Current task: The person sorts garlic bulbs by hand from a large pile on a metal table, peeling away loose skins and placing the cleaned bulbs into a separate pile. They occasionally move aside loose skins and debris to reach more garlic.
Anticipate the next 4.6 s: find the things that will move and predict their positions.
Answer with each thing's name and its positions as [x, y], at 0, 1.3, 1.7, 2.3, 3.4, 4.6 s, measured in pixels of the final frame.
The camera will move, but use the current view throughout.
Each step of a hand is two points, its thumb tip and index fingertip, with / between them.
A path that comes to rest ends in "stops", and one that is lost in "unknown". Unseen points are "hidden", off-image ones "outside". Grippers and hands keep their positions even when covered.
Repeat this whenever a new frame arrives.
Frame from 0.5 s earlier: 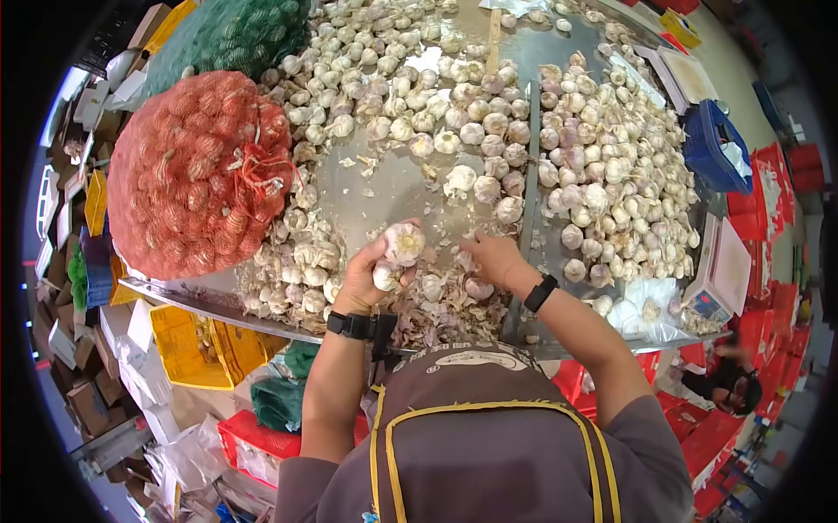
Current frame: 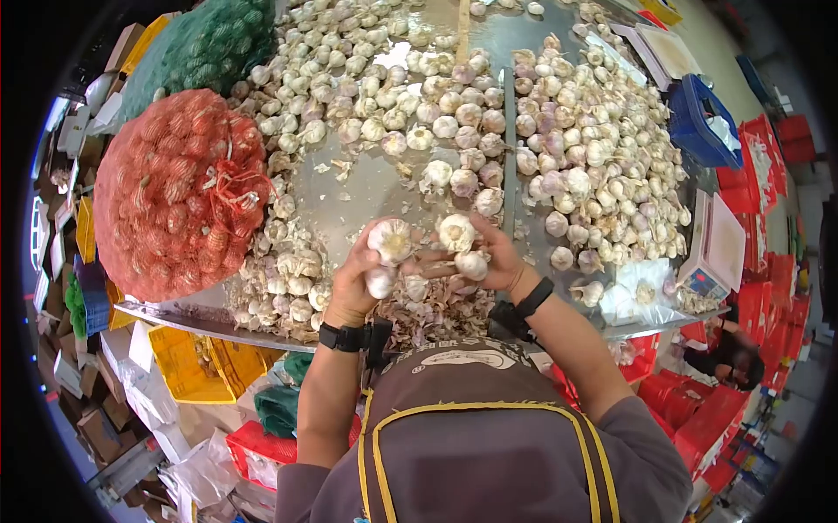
large pinkish garlic bulb: [463, 183] [455, 186] [492, 217] hidden [483, 255] hidden
pinkish garlic bulb: [464, 282] [464, 282] [464, 282] [457, 276] [503, 286] hidden
left hand: [372, 250]/[398, 225] [341, 228]/[338, 216] [441, 188]/[442, 163] [204, 357]/[199, 346] [358, 262]/[368, 247] [276, 284]/[272, 272]
right hand: [474, 215]/[433, 239] [458, 195]/[457, 170] [500, 209]/[483, 189] [459, 285]/[457, 271] [512, 245]/[450, 246] [397, 240]/[390, 226]

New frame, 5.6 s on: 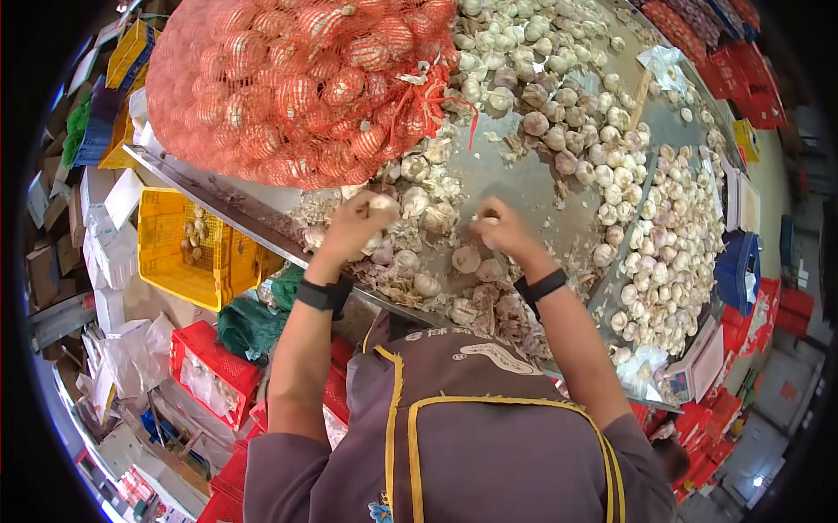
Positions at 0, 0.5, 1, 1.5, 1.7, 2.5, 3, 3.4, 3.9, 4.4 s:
white garlic bulb: [488, 224] [469, 249] [593, 253] hidden hidden hidden hidden hidden hidden hidden
white garlic bulb: [382, 208] [368, 219] hidden hidden hidden hidden hidden hidden hidden hidden
pinkish garlic bulb: [466, 259] [466, 259] [466, 259] [466, 259] [462, 254] [426, 282] hidden hidden hidden hidden
handful of garlic bulbs: hidden hidden hidden hidden hidden [398, 271] [521, 289] hidden hidden hidden
purple-streaked garlic bulb: hidden hidden hidden hidden hidden hidden hidden [496, 267] [482, 267] [532, 291]
left hand: [386, 218]/[380, 209] [380, 225]/[377, 200] [457, 235]/[450, 210] [432, 210]/[423, 191] [416, 257]/[411, 250] [394, 284]/[405, 243] [516, 304]/[529, 271] [474, 320]/[470, 298] [424, 288]/[420, 272] [354, 263]/[355, 245]
right hand: [472, 230]/[471, 215] [456, 224]/[444, 218] [631, 260]/[609, 234] [561, 243]/[561, 224] [464, 272]/[453, 253] [437, 296]/[422, 268] [534, 252]/[502, 249] [691, 308]/[686, 268] [487, 278]/[485, 253] [528, 306]/[524, 293]

